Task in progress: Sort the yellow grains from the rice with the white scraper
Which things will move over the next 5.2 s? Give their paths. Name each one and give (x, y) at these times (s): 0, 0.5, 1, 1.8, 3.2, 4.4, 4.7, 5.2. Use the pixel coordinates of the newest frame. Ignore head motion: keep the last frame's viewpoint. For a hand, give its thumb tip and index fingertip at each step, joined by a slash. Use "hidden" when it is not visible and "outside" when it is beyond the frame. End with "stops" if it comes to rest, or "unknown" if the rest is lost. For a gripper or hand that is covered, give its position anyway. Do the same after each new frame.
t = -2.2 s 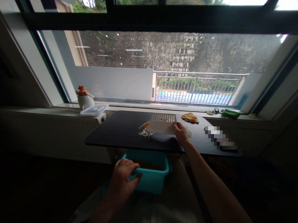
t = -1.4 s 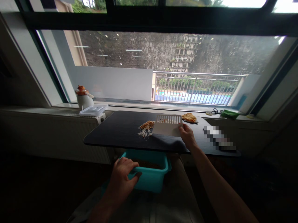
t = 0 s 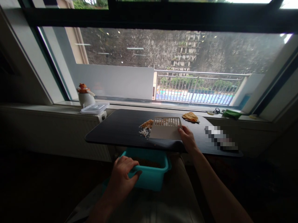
white slotted scraper: (166, 128) (161, 126) (173, 127) (171, 120) (179, 126) (172, 126) (152, 133) (174, 126)
teal plastic bin: (145, 169) (150, 169) (152, 170) (149, 169) (152, 171) (145, 171) (142, 171) (150, 172)
pile of rice and yellow grains: (146, 128) (143, 128) (148, 127) (149, 127) (151, 126) (147, 127) (153, 125) (149, 127)
left hand: (138, 169)/(140, 167) (143, 168)/(144, 166) (144, 169)/(145, 167) (141, 167)/(142, 167) (145, 170)/(146, 168) (138, 171)/(139, 169) (134, 171)/(135, 168) (141, 173)/(142, 173)
right hand: (179, 128)/(176, 127) (171, 126)/(169, 125) (186, 128)/(184, 126) (180, 123)/(180, 121) (189, 130)/(190, 128) (183, 130)/(182, 127) (166, 135)/(164, 132) (184, 130)/(184, 128)

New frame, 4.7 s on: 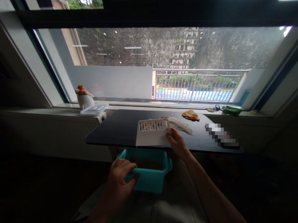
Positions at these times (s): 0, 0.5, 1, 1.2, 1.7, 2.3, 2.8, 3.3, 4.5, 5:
white slotted scraper: (153, 133) (175, 125) (171, 126) (172, 126) (174, 124) (172, 125) (170, 126) (170, 128) (169, 124) (166, 123)
teal plastic bin: (145, 170) (153, 172) stops
pile of rice and yellow grains: (154, 125) (150, 126) (149, 126) (149, 126) (150, 126) (150, 126) (149, 126) stops
left hand: (136, 171)/(137, 168) (144, 173)/(144, 173) stops
right hand: (167, 133)/(165, 131) (186, 128)/(185, 126) (183, 128)/(182, 125) (183, 128)/(182, 125) (184, 127)/(183, 125) (184, 127)/(183, 125) (183, 128)/(181, 125) (183, 128)/(181, 126) (180, 125)/(178, 123) (177, 124)/(175, 122)

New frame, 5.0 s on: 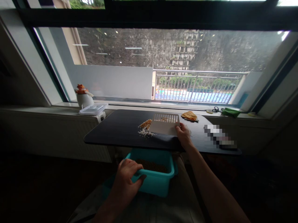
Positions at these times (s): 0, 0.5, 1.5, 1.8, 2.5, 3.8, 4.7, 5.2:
white slotted scraper: (165, 124) (168, 125) (164, 125) (156, 131) (178, 123) (170, 124) stops
teal plastic bin: (151, 172) (150, 172) (146, 170) (140, 170) (147, 172) (152, 173) (152, 172) (148, 171)
left hand: (142, 172)/(143, 172) (140, 172)/(142, 171) (137, 170)/(139, 169) (132, 170)/(134, 169) (139, 172)/(140, 171) (142, 174)/(144, 173) (142, 172)/(144, 172) (140, 170)/(140, 169)
right hand: (175, 125)/(174, 123) (179, 126)/(177, 123) (175, 126)/(174, 124) (168, 130)/(167, 127) (187, 126)/(188, 123) (180, 126)/(179, 123) (182, 128)/(181, 124) (180, 127)/(179, 124)

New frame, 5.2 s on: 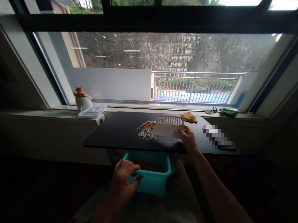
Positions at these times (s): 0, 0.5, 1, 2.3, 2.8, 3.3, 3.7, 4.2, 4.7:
white slotted scraper: (169, 127) (168, 127) (168, 134) (165, 124) (165, 125) (167, 126) (166, 126) (163, 126) (162, 126)
right hand: (179, 129)/(178, 125) (179, 129)/(177, 125) (180, 135)/(179, 131) (175, 126)/(175, 122) (175, 126)/(174, 123) (177, 128)/(176, 124) (176, 128)/(176, 124) (174, 128)/(173, 124) (173, 127)/(172, 123)

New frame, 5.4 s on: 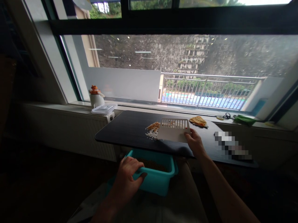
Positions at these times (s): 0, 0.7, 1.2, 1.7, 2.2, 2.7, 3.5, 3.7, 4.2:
white slotted scraper: (174, 130) (176, 130) (163, 131) (176, 134) (187, 125) (180, 127) (171, 139) (172, 142) (187, 126)
teal plastic bin: (152, 172) (151, 172) (152, 172) (155, 173) (158, 172) (158, 172) (157, 174) (154, 173) (157, 173)
pile of rice and yellow grains: (153, 129) (152, 131) (158, 128) (156, 128) (159, 127) (158, 127) (163, 127) stops
left hand: (142, 171)/(145, 169) (143, 173)/(144, 172) (143, 173)/(145, 170) (146, 172)/(148, 170) (150, 170)/(151, 169) (150, 170)/(152, 169) (148, 171)/(150, 168) (146, 171)/(147, 168) (148, 171)/(150, 170)
right hand: (185, 132)/(184, 128) (187, 133)/(187, 130) (172, 138)/(173, 136) (184, 140)/(183, 138) (195, 132)/(194, 130) (189, 133)/(189, 131) (184, 145)/(182, 143) (186, 146)/(183, 144) (195, 132)/(195, 132)

